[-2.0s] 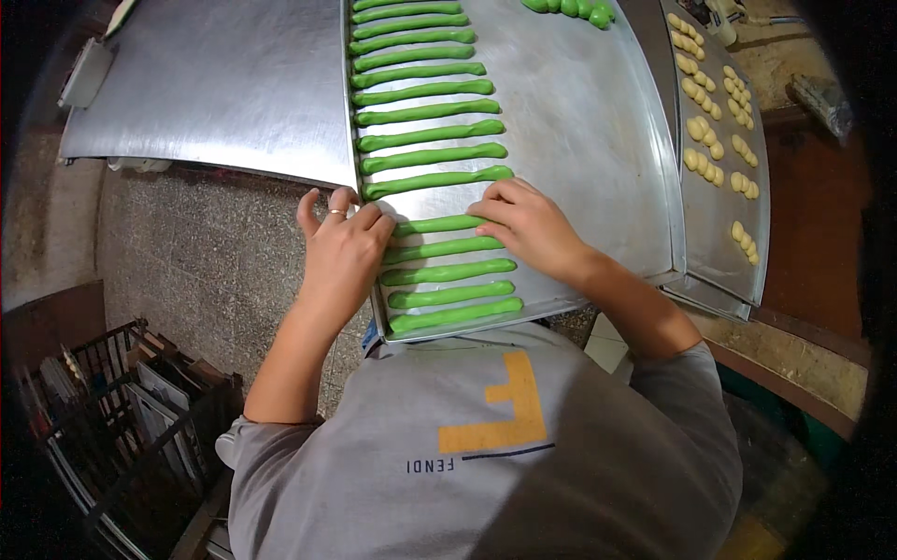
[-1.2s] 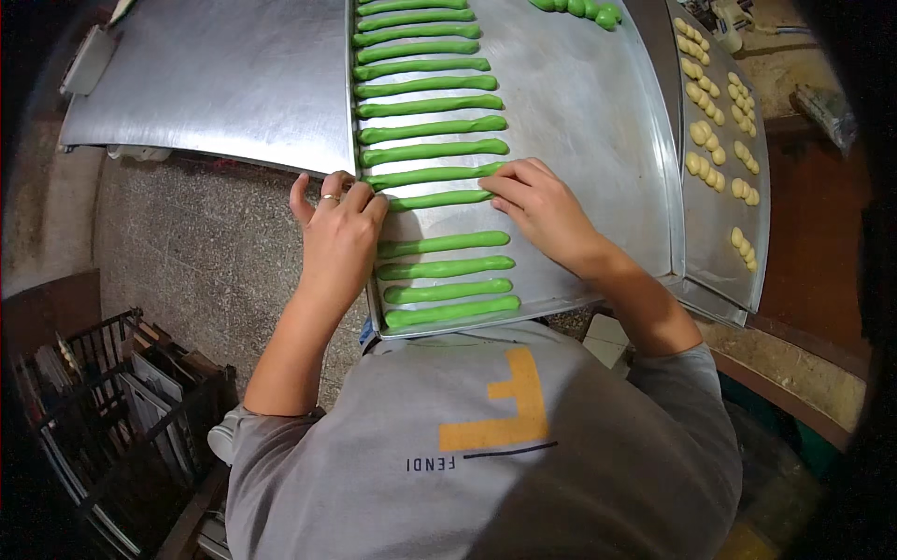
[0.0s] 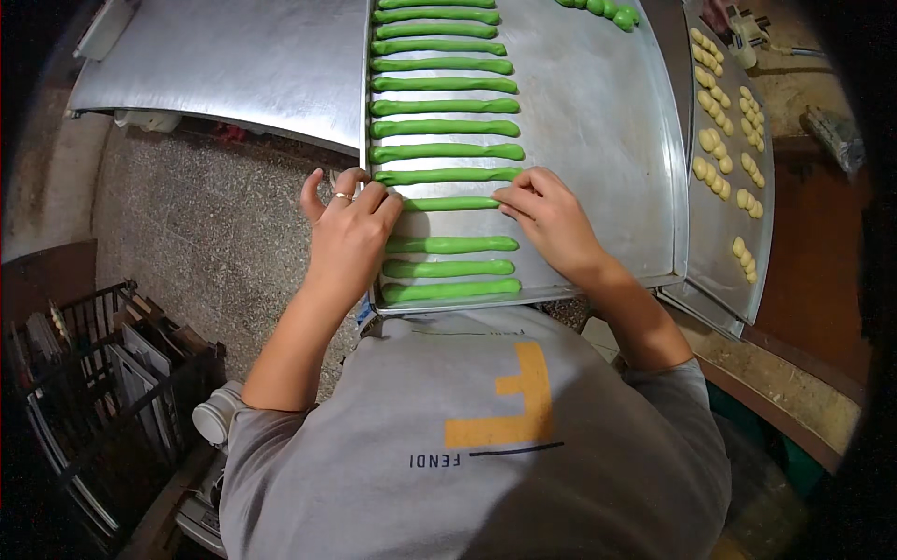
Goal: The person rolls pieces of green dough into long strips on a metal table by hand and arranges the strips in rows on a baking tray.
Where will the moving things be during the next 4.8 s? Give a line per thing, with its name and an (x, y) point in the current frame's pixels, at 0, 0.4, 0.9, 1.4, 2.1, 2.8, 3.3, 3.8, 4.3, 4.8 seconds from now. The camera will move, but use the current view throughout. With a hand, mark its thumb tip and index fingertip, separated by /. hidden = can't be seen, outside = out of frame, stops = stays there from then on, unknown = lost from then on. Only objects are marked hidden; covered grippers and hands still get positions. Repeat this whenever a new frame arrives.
left hand: (378, 216)/(393, 201) (373, 220)/(387, 204) (392, 240)/(401, 221) (387, 243)/(396, 235) (386, 248)/(392, 233) (391, 264)/(398, 258) (386, 243)/(400, 228) (397, 298)/(403, 284) (389, 292)/(400, 285) (396, 297)/(402, 282)
right hand: (509, 210)/(501, 199) (509, 203)/(503, 190) (507, 241)/(503, 224) (506, 236)/(500, 225) (505, 254)/(498, 237) (497, 262)/(491, 253) (512, 241)/(506, 228) (504, 294)/(491, 283) (506, 285)/(498, 282) (494, 290)/(487, 281)

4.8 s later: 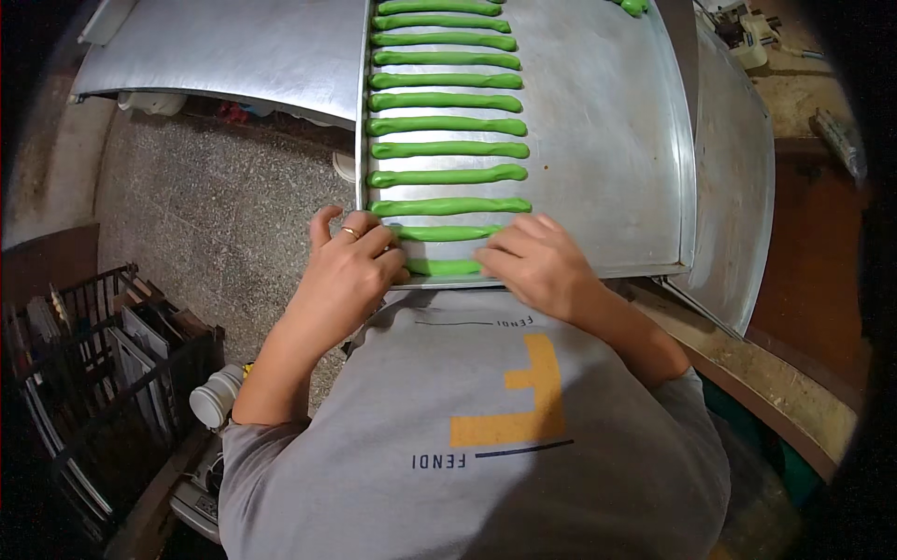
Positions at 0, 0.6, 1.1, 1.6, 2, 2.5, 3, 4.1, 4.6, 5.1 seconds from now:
green dough strip: (447, 232) (447, 232) (447, 232) (447, 232) (446, 233) (445, 235) (443, 235) (448, 211) stops
left hand: (389, 273)/(395, 258) (413, 272)/(407, 268) (389, 270)/(390, 258) (374, 270)/(380, 260) (382, 249)/(398, 233) (392, 263)/(406, 250) (392, 254)/(397, 236) (323, 188)/(319, 161) (291, 201)/(286, 176) (287, 199)/(285, 178)
right hand: (493, 269)/(486, 258) (454, 268)/(454, 259) (509, 271)/(508, 258) (511, 267)/(511, 253) (508, 248)/(490, 231) (507, 252)/(486, 240) (499, 249)/(484, 236) (552, 59)/(572, 43) outside outside

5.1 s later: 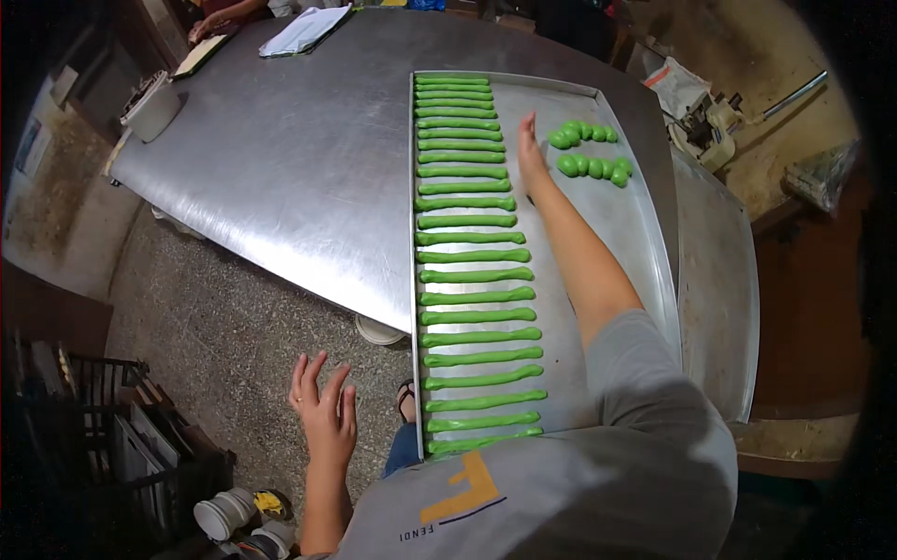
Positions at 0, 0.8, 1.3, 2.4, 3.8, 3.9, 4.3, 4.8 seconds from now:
left hand: (349, 389)/(346, 371) (338, 439)/(332, 425) (341, 452)/(333, 439) (444, 211)/(425, 187) unknown
right hand: (518, 123)/(526, 114) (505, 73)/(511, 74) (503, 57)/(507, 52) (505, 198)/(500, 171) (502, 166)/(502, 159) (504, 164)/(504, 157) (541, 177)/(534, 164) (570, 271)/(565, 247)

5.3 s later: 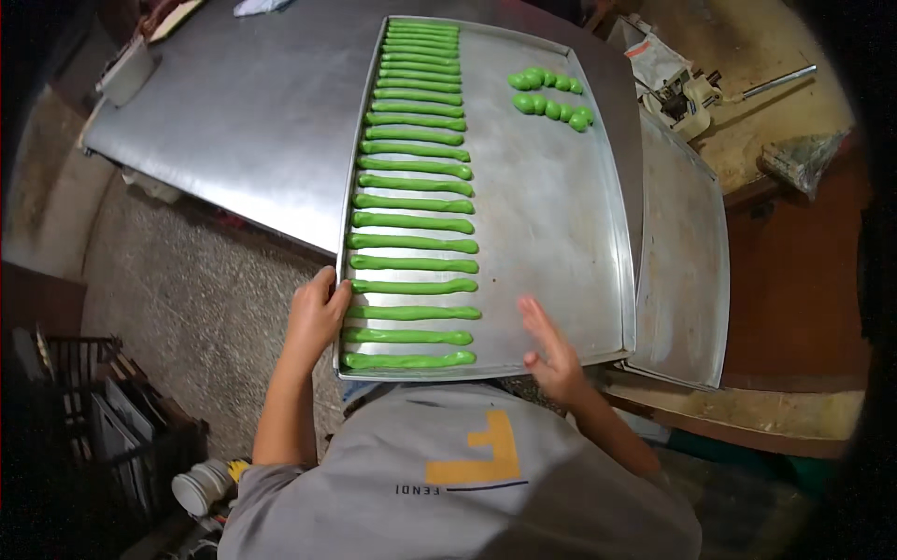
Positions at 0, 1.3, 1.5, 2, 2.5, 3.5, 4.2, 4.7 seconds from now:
green dough strip: (408, 361) (408, 361) (408, 361) (344, 218) (347, 222) (349, 215) stops
metal baking tray with green dough: (488, 176) (471, 117) stops
cluster of green dough balls: (554, 111) (554, 111) (554, 111) (554, 111) (554, 111) (554, 111) (533, 66) outside
left hand: (345, 280)/(334, 287) (274, 163)/(276, 165) (268, 165)/(272, 165) (315, 231)/(313, 219) (344, 244)/(344, 221) (314, 193)/(319, 181) (326, 202)/(330, 192) (281, 182)/(286, 167)
right hand: (527, 340)/(534, 292) (453, 130)/(464, 126) (481, 145)/(482, 145) (399, 245)/(398, 240) (391, 243)/(392, 236) (549, 98)/(551, 68) (522, 76)/(523, 67) (487, 19)/(488, 6)

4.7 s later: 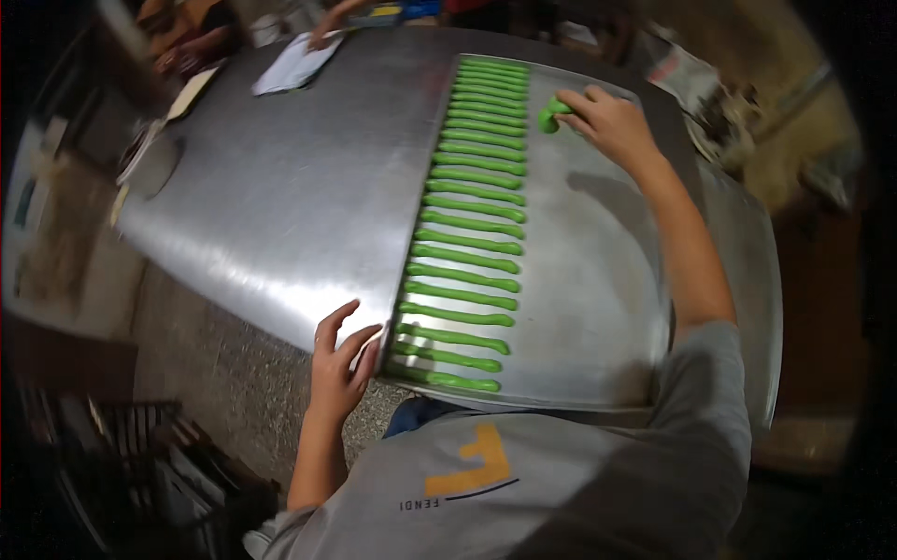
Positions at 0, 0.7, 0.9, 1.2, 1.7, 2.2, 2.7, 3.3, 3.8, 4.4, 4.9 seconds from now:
metal baking tray with green dough: (547, 217) (547, 217) (547, 217) (547, 217) (560, 226) (553, 222) (575, 218) stops
cluster of green dough balls: (561, 111) (309, 230) (311, 235) (289, 212) (265, 238) (265, 238) (281, 232) (220, 244) (220, 242) (203, 248) (203, 248)
piece of green dough: hidden hidden (359, 252) (548, 413) hidden hidden hidden hidden (319, 291) (323, 257) (305, 269)
left hand: (372, 344)/(373, 328) (307, 246)/(296, 208) (333, 233)/(333, 209) (301, 206)/(291, 193) (402, 269)/(405, 232) (416, 258)/(418, 220) (282, 237)/(276, 217) (224, 248)/(221, 233) (225, 247)/(223, 232) (212, 246)/(204, 229) (279, 276)/(278, 234)
right hand: (558, 117)/(555, 97) (335, 241)/(327, 224) (357, 264)/(360, 253) (567, 402)/(563, 383) (663, 389)/(667, 391) (675, 387)/(677, 387) (292, 302)/(302, 282) (300, 287)/(315, 249) (299, 275)/(306, 240) (303, 226)/(319, 198) (302, 238)/(317, 209)

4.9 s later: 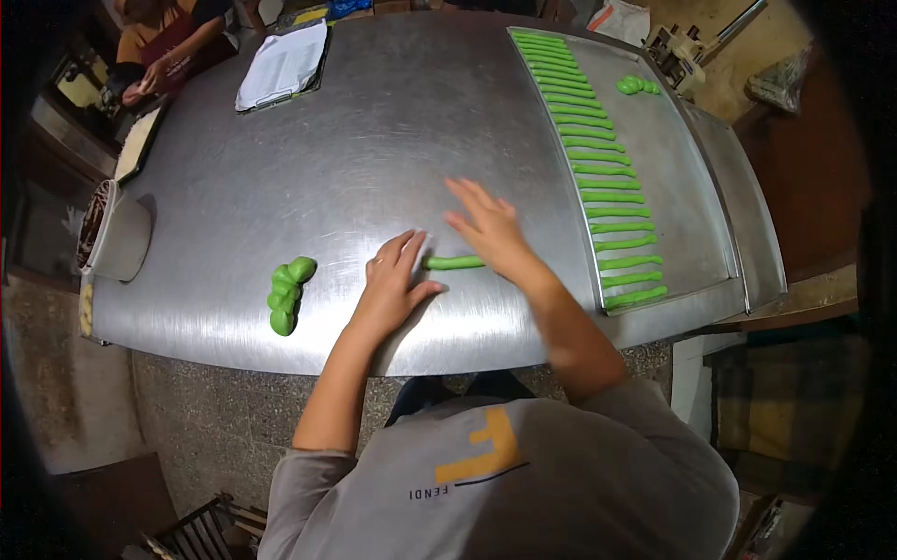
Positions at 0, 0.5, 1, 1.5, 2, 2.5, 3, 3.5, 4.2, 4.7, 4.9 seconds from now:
cluster of green dough balls: (287, 293) (287, 293) (287, 293) (287, 293) (287, 293) (287, 293) (287, 293) (287, 293) (287, 293) (428, 268) (422, 292)
piece of green dough: (460, 262) (456, 305) (451, 330) (440, 307) (444, 285) (712, 267) (710, 271) (708, 275) (715, 270) stops
left hand: (432, 280)/(419, 233) (400, 318)/(401, 297) (454, 348)/(441, 301) (424, 314)/(404, 269) (382, 295)/(387, 285) (672, 272)/(678, 263) (680, 276)/(681, 269) (681, 278)/(684, 273) (347, 286)/(287, 277) (420, 269)/(406, 256) (422, 287)/(409, 277)
right hand: (447, 230)/(450, 195) (499, 303)/(496, 282) (455, 355)/(465, 307) (466, 315)/(465, 281) (484, 288)/(484, 282) (717, 267)/(714, 263) (716, 269)/(716, 267) (717, 268)/(711, 268) (723, 253)/(719, 250) (498, 301)/(482, 242) (506, 290)/(485, 260)

